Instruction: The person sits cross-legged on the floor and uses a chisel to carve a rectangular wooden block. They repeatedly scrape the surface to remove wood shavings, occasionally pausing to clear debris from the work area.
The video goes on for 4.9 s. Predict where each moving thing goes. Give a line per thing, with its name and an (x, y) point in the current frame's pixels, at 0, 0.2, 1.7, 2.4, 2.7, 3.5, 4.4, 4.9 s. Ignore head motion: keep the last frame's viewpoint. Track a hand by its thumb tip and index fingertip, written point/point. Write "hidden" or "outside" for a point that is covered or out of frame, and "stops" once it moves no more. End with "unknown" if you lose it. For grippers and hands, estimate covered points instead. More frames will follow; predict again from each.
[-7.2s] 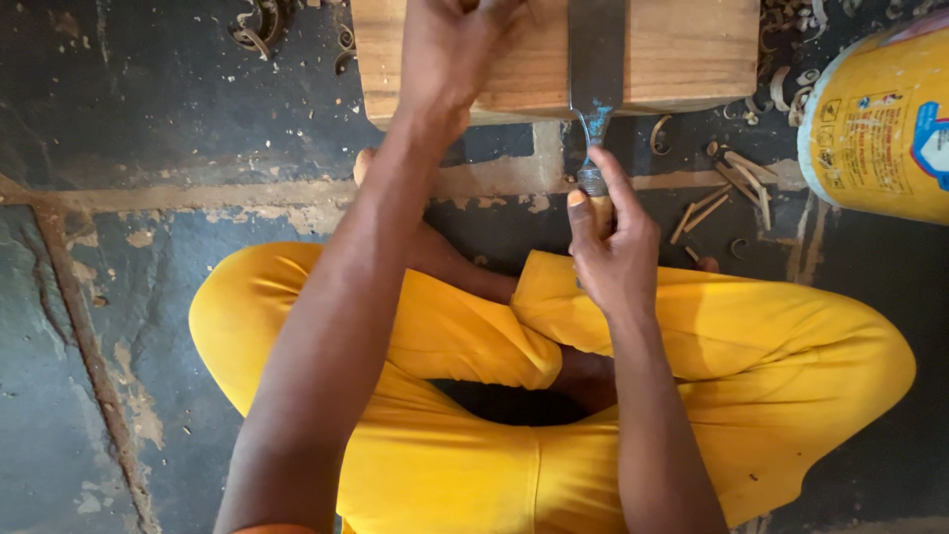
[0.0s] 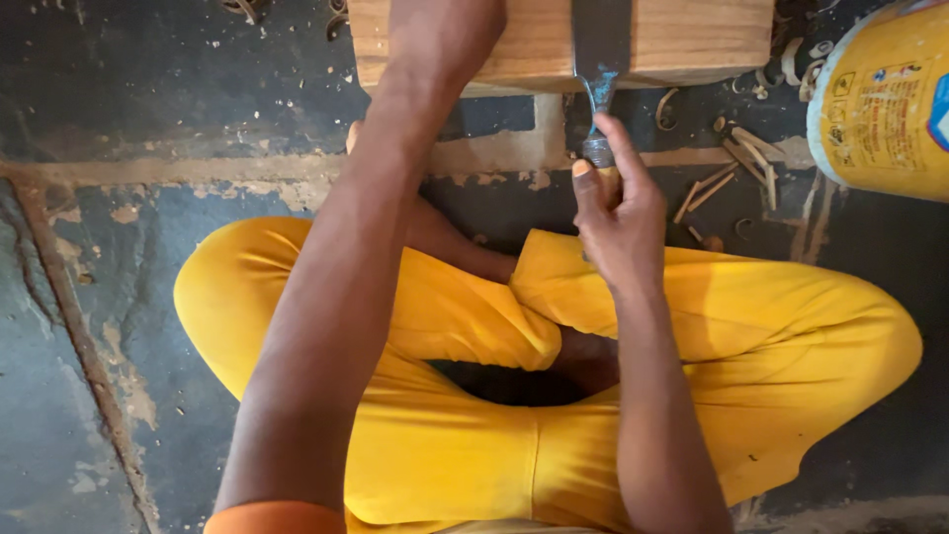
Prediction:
wide chisel with wooden handle: (599, 98) (601, 98) (599, 99) (600, 99) (595, 104) (560, 120) stops
right hand: (579, 174)/(597, 119) (580, 174)/(597, 119) (577, 176)/(597, 115) (577, 181)/(609, 119) (575, 189)/(606, 126) (544, 207)/(569, 153) (547, 206)/(570, 153) (557, 200)/(579, 153)

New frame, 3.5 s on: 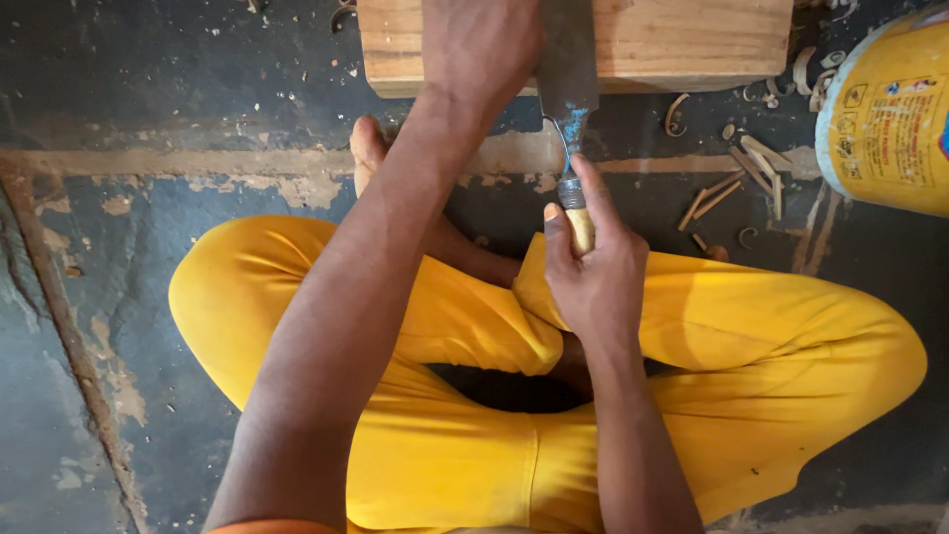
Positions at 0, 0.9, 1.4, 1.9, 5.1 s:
wide chisel with wooden handle: (571, 122) (572, 121) (578, 121) (583, 114) (618, 119)
left hand: (519, 8)/(522, 11) (522, 9)/(519, 14) (521, 9)/(522, 12) (530, 37)/(527, 37) unknown
right hand: (552, 209)/(579, 156) (555, 208)/(580, 156) (565, 203)/(588, 156) (576, 191)/(592, 148) (603, 204)/(627, 160)

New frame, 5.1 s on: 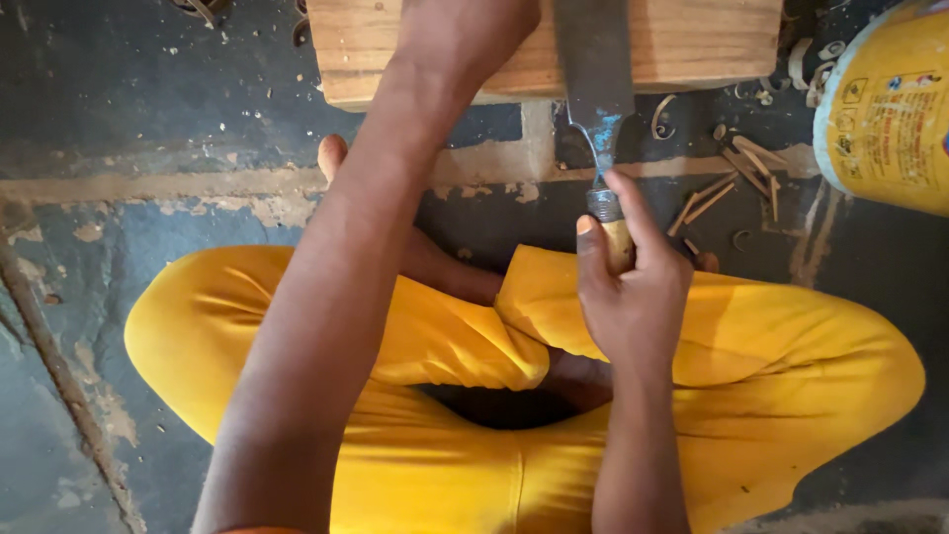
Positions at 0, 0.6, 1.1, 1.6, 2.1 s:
wide chisel with wooden handle: (601, 131) (589, 131) (564, 87) (577, 36) (569, 59)
right hand: (587, 220)/(611, 173) (578, 220)/(596, 172) (551, 169)/(571, 110) (541, 168)/(569, 112) (552, 129)/(575, 74)

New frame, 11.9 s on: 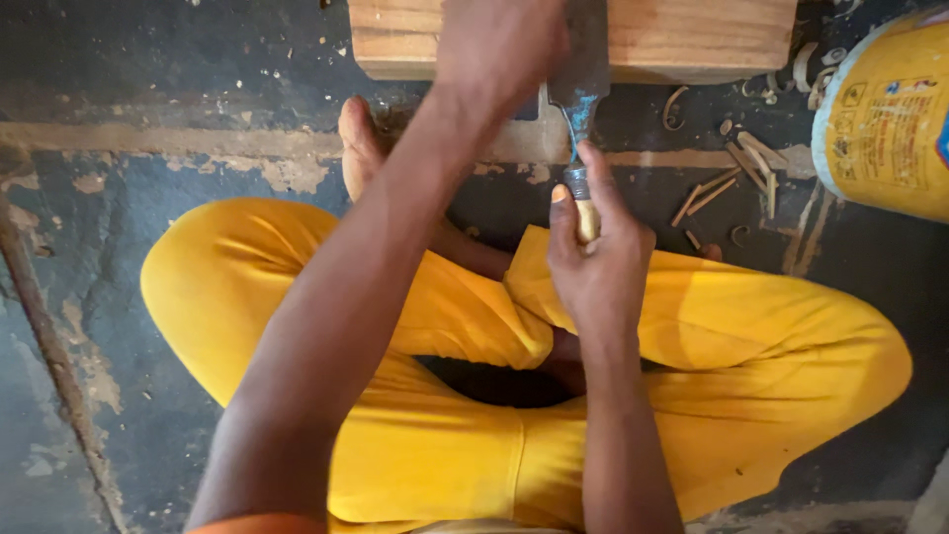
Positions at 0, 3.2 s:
wide chisel with wooden handle: (578, 113) (583, 84)
left hand: (562, 26)/(559, 20) (532, 6)/(535, 4)
right hand: (560, 193)/(585, 147) (559, 169)/(586, 108)

